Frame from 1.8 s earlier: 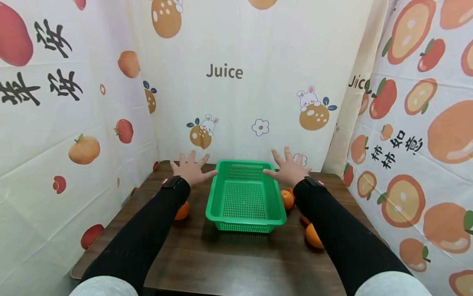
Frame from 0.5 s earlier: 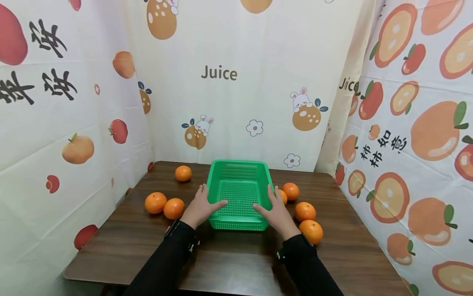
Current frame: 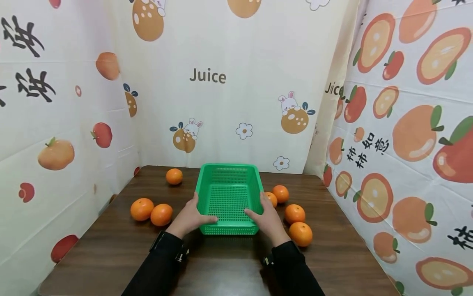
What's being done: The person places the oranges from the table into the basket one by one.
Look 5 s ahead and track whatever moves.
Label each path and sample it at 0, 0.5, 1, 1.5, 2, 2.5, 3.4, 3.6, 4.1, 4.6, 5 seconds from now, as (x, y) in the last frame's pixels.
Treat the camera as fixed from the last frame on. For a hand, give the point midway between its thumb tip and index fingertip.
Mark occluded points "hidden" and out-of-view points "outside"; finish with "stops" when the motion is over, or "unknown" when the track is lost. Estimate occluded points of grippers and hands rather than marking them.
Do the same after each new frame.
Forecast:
right hand: (253, 201) (255, 201) (254, 203) (256, 202) (268, 204) (294, 211) (289, 231) (286, 234) stops

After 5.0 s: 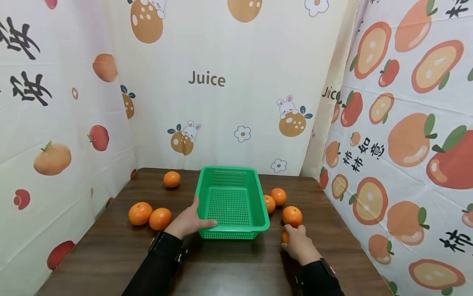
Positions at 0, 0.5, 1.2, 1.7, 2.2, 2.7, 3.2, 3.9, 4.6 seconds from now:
orange: (293, 238) (292, 237) (292, 228) (290, 221) (286, 217) (280, 210) (266, 200) (256, 196) (252, 196)
left hand: (206, 209) (206, 209) (206, 210) (206, 212) (207, 209) (209, 203) (209, 201) stops
right hand: (283, 240) (283, 239) (286, 228) (285, 220) (281, 216) (274, 209) (261, 198) (250, 193) (244, 197)

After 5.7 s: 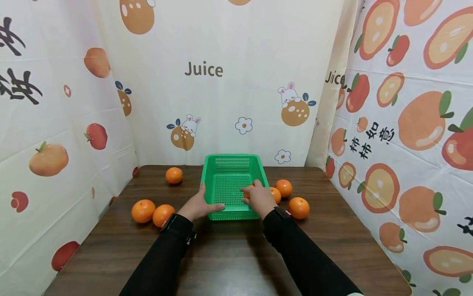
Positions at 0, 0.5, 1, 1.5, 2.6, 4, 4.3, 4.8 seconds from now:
orange: (252, 194) (251, 196) (251, 198) (250, 200) (249, 204) stops
right hand: (241, 196) (240, 198) (240, 201) (239, 203) (239, 206) (243, 199) (246, 195) (252, 191)

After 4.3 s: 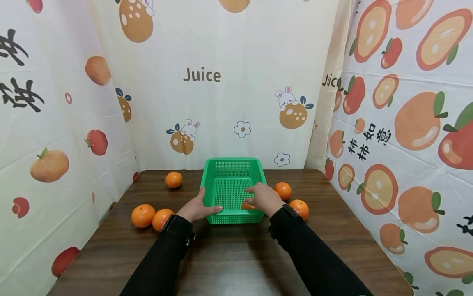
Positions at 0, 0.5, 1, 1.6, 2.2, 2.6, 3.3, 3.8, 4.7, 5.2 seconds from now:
orange: (299, 210) (299, 210) (299, 210) (299, 210) (299, 210) (299, 210) (297, 210) (298, 209) (290, 216) (286, 222)
right hand: (245, 198) (251, 193) (259, 195) (268, 204) (281, 207) (289, 208) (292, 212) (294, 209) (285, 216) (278, 224)

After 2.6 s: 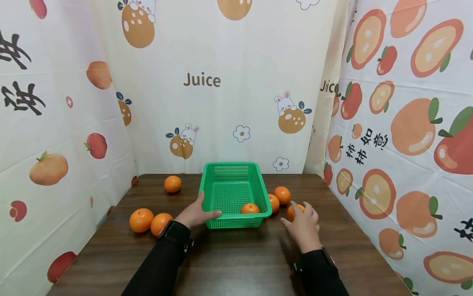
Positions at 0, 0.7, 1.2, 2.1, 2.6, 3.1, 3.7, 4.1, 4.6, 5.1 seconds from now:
orange: (296, 214) (296, 213) (297, 213) (289, 220) (284, 226) stops
right hand: (288, 212) (291, 216) (292, 213) (284, 220) (277, 228) (279, 231) stops

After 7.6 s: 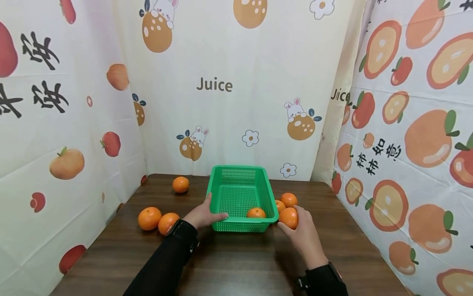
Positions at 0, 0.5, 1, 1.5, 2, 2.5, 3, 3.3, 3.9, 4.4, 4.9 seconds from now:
orange: (289, 218) (289, 215) (285, 208) (280, 205) (278, 200) (279, 198) (282, 194) (281, 192) (279, 189) (273, 189) (269, 191)
right hand: (287, 215) (287, 211) (282, 206) (278, 201) (275, 197) (278, 193) (280, 189) (275, 190) (273, 188) (267, 191) (265, 193)

